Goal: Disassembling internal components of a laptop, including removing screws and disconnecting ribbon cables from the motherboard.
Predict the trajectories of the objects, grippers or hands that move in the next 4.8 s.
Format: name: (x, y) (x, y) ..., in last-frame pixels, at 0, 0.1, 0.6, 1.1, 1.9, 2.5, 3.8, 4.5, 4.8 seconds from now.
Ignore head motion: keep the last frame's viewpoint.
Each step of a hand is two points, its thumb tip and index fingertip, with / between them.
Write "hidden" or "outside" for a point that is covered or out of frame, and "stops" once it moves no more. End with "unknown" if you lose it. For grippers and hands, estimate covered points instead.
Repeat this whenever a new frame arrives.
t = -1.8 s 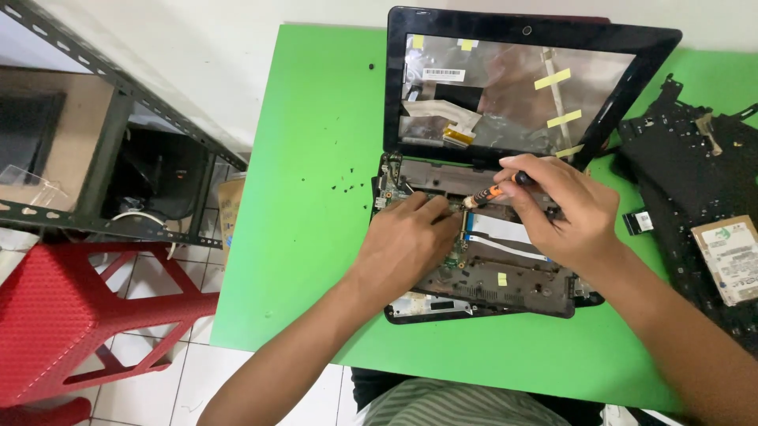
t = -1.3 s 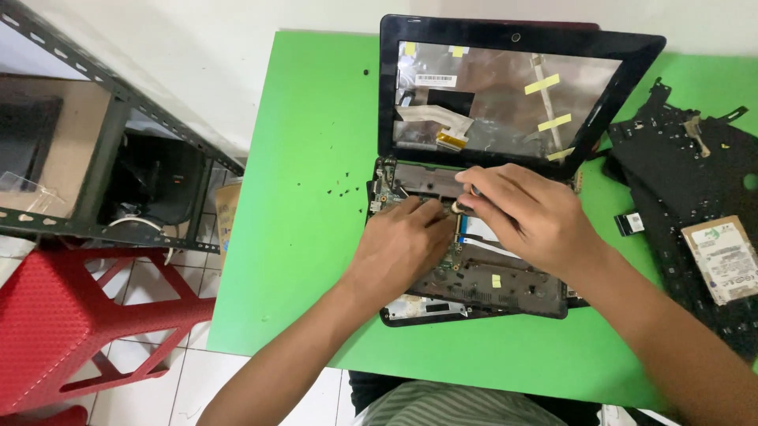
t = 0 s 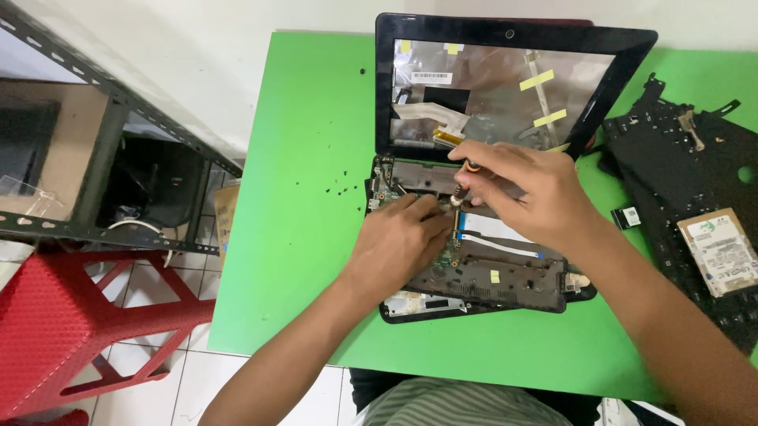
orange and black screwdriver: (463, 183) (465, 181) (462, 190) (464, 184) (465, 182) (463, 188) (462, 180) (504, 152) (515, 156)
left hand: (447, 228)/(443, 228) (447, 227)/(443, 227) (448, 227)/(444, 229) (446, 229)/(442, 229) (445, 228)/(444, 227) (445, 229)/(445, 230) (446, 230)/(445, 230) (449, 215)/(431, 205) (457, 216)/(451, 201)
right hand: (469, 178)/(453, 157) (470, 176)/(459, 151) (467, 186)/(451, 165) (471, 177)/(454, 146) (479, 165)/(452, 140) (472, 172)/(452, 150) (465, 176)/(448, 139) (522, 132)/(520, 109) (544, 127)/(537, 113)

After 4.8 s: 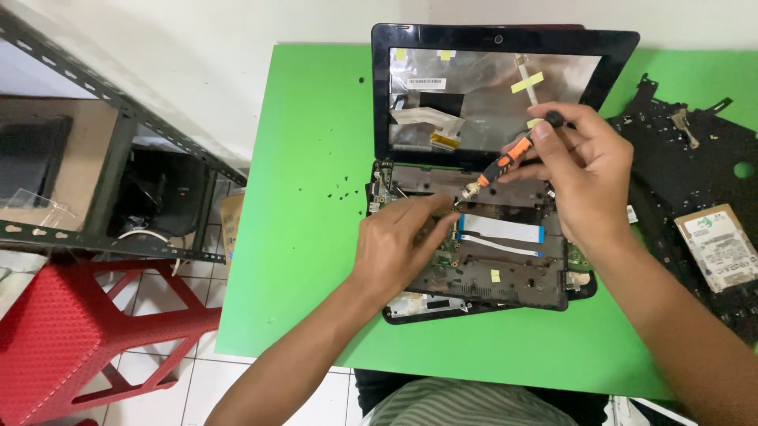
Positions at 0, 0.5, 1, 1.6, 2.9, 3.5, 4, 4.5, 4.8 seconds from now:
orange and black screwdriver: (509, 157) (509, 171) (529, 178) (527, 180) (689, 146) outside outside (722, 125) (717, 116)
tiny black screw: hidden hidden hidden hidden hidden (673, 210) (655, 196) (605, 163) (596, 157)
left hand: (454, 217)/(448, 202) (455, 224)/(458, 218) (361, 200)/(360, 197) (340, 196)/(348, 192) (517, 215)/(514, 198) (644, 217)/(648, 179) (633, 206)/(622, 180) (613, 172)/(612, 145) (581, 168)/(581, 146)
right hand: (536, 128)/(529, 115) (536, 143)/(527, 133) (556, 156)/(547, 147) (552, 159)/(544, 149) outside outside outside outside outside

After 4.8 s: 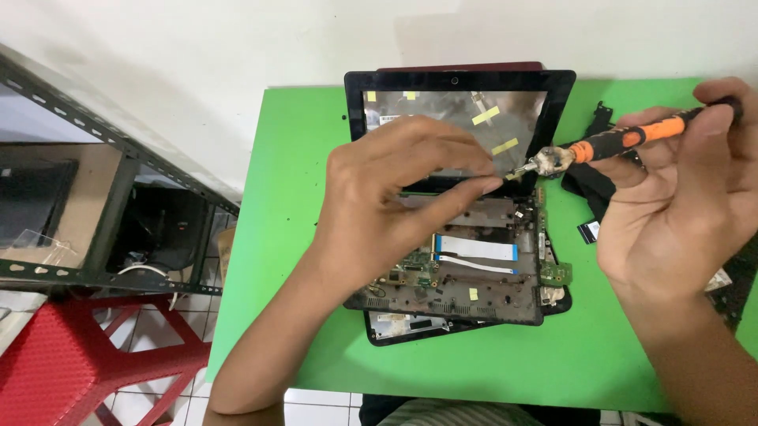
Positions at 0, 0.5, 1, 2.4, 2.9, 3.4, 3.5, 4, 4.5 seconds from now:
orange and black screwdriver: (628, 138) (627, 144) (627, 145) (443, 202) (439, 205) (437, 210) (435, 210) (424, 220) (423, 216)
left hand: (498, 187)/(493, 169) (504, 188)/(504, 170) (503, 183)/(500, 172) (418, 239)/(419, 236) (415, 240)/(416, 243) (416, 241)/(417, 241) stops
right hand: (721, 114)/(703, 96) (721, 121)/(708, 101) (725, 126)/(709, 104) (457, 192)/(450, 171) (451, 196)/(446, 175) (447, 203)/(443, 182) (444, 204)/(439, 188) (428, 222)/(421, 205) (430, 218)/(421, 195)

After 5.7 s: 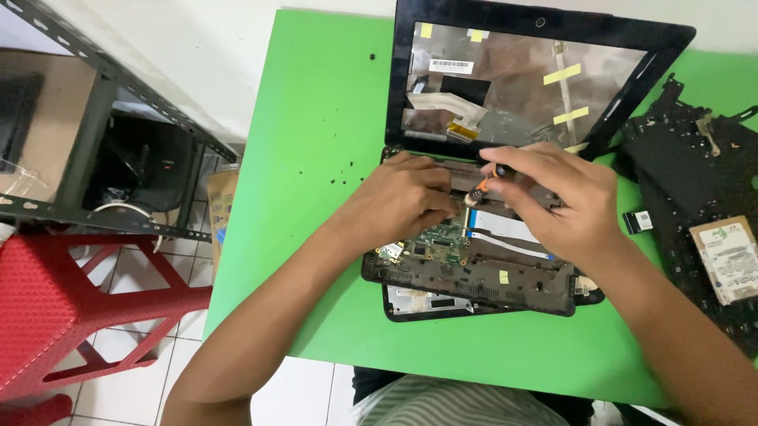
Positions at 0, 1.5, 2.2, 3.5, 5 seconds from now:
orange and black screwdriver: (483, 185) (477, 196) (482, 190) (489, 191) (500, 178)
right hand: (486, 183)/(487, 157) (480, 197)/(470, 176) (485, 185)/(482, 167) (494, 184)/(488, 154) (490, 179)/(507, 134)

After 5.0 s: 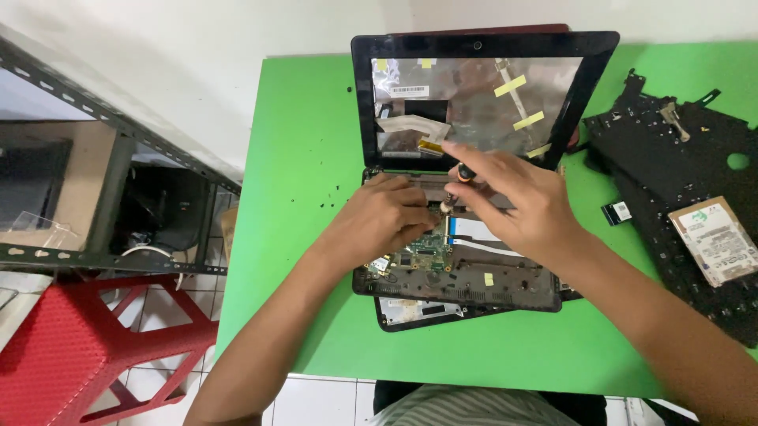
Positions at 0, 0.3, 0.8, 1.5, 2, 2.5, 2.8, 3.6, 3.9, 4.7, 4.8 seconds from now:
orange and black screwdriver: (456, 188) (452, 194) (448, 200) (447, 200) (449, 198) (455, 195) (493, 164) (500, 167) (530, 198) (534, 207) (533, 207)
left hand: (436, 226)/(432, 225) (430, 227)/(429, 228) (430, 227)/(429, 228) (432, 229)/(428, 229) (431, 229)/(428, 228) (432, 228)/(428, 227) (434, 230)/(435, 226) (443, 236)/(437, 223) (442, 228)/(440, 222) (439, 218)/(434, 208) (424, 208)/(420, 200)
right hand: (451, 190)/(453, 149) (454, 186)/(437, 159) (452, 193)/(433, 166) (449, 191)/(431, 169) (456, 188)/(434, 162) (465, 183)/(450, 160) (509, 145)/(502, 125) (514, 147)/(508, 124) (566, 180)/(559, 164) (575, 187)/(565, 170) (572, 186)/(564, 172)

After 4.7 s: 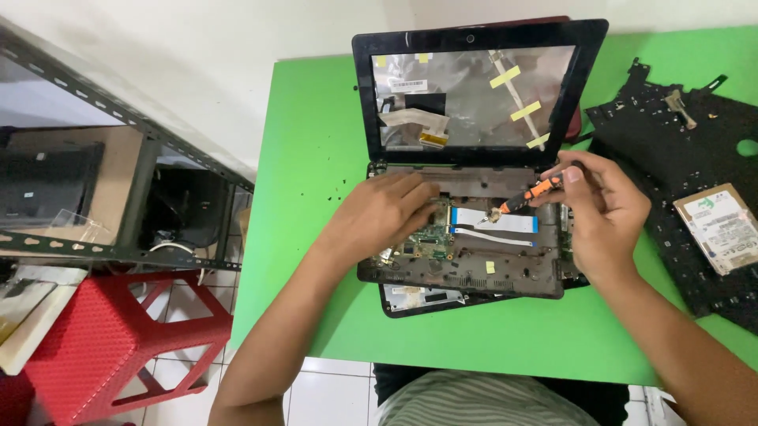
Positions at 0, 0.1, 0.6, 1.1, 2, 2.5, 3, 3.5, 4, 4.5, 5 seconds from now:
orange and black screwdriver: (529, 193) (529, 194) (516, 212) (516, 208) (515, 209) (533, 203) (577, 189) (577, 185) (511, 234) (521, 253) (522, 251)
thin black cable with white connector: hidden hidden hidden hidden hidden hidden (542, 183) (542, 183) (542, 183) (532, 171) (529, 173)
left hand: (437, 206)/(431, 196) (421, 196)/(418, 188) (384, 191)/(365, 191) (430, 261)/(448, 203) (438, 271)/(444, 206) (395, 187)/(394, 180) (424, 204)/(426, 197) (491, 224)/(501, 216) (490, 176)/(501, 166) (536, 175)/(543, 167) (526, 183)/(529, 161)
right hand: (569, 172)/(560, 157) (567, 172)/(559, 158) (541, 184)/(534, 169) (541, 178)/(528, 169) (540, 178)/(527, 171) (565, 167)/(551, 168) (605, 151)/(578, 148) (619, 144)/(601, 145) (531, 216)/(522, 203) (550, 240)/(539, 236) (552, 238)/(538, 236)

